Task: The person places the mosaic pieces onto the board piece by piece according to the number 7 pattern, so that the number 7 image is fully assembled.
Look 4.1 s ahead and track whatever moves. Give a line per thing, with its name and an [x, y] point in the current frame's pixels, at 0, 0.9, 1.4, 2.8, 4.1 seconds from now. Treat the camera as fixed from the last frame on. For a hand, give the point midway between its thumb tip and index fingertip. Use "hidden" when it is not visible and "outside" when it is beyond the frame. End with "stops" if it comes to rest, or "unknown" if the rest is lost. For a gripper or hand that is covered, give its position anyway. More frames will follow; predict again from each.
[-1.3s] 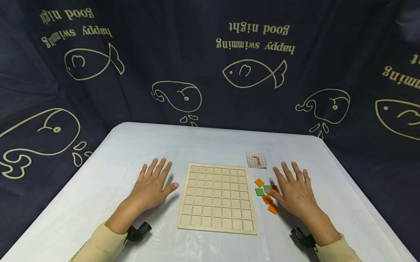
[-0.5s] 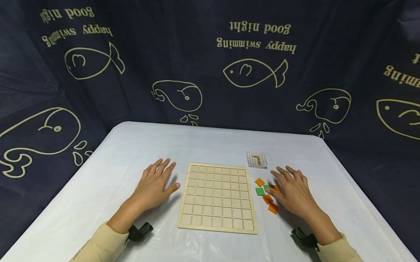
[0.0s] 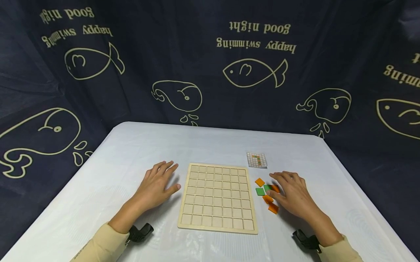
left hand: [179, 175] [181, 181] [185, 185] [187, 188] [188, 189]
right hand: [270, 185] [274, 188] [274, 189] [276, 191] [278, 192]

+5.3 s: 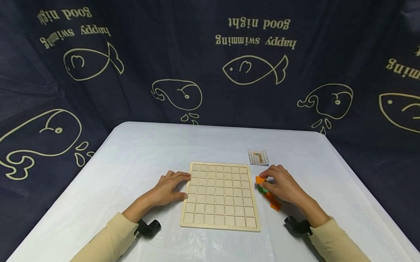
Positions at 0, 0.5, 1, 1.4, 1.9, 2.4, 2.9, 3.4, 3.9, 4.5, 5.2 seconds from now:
orange square mosaic tile: [260, 180] [248, 179] [236, 177] [228, 175] [220, 174] [215, 173] [213, 173] stops
right hand: [262, 182] [249, 180] [238, 179] [229, 177] [221, 175] [215, 173] [213, 175] [212, 176] [212, 177] [213, 175] [223, 170]

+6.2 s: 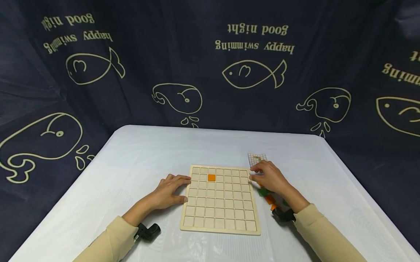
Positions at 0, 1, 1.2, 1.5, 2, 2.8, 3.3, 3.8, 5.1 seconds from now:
orange square mosaic tile: [262, 183] [262, 183] [262, 183] [263, 183] [263, 182] [262, 181] [254, 178] [243, 176] [258, 182]
right hand: [251, 174] [261, 183] [263, 183] [265, 184] [266, 184] [266, 183] [258, 180] [247, 178] [262, 184]

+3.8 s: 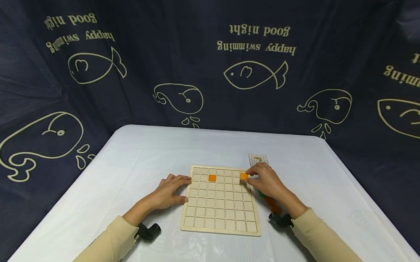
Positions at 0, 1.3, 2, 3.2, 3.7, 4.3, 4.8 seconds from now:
orange square mosaic tile: [244, 176] [259, 183] stops
green square mosaic tile: [262, 194] [262, 194] [263, 193] [258, 188] [248, 182] [237, 178] [231, 178]
right hand: [247, 179] [262, 185] [265, 194] [260, 189] [250, 184] [239, 181] [233, 180]

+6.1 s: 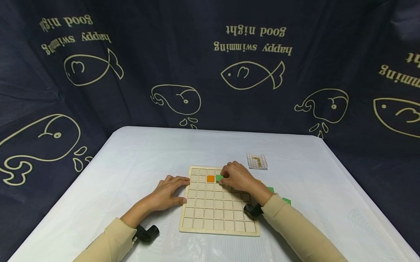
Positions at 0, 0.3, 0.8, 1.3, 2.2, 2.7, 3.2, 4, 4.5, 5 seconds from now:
right hand: [221, 181] [220, 181] [220, 181] [222, 179] [243, 177] [253, 180] [259, 183] stops

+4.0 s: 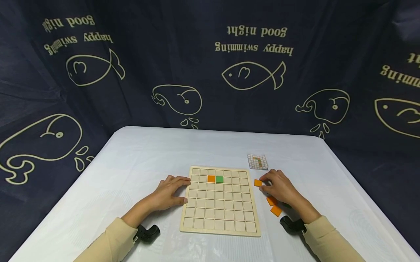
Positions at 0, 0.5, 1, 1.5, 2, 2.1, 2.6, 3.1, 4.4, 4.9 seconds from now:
orange square mosaic tile: [258, 183] [258, 183] [258, 183] [253, 181] [244, 180] [242, 180] [233, 179] [230, 178] stops
right hand: [262, 186] [262, 185] [262, 185] [257, 183] [247, 182] [245, 182] [236, 180] [232, 179] stops

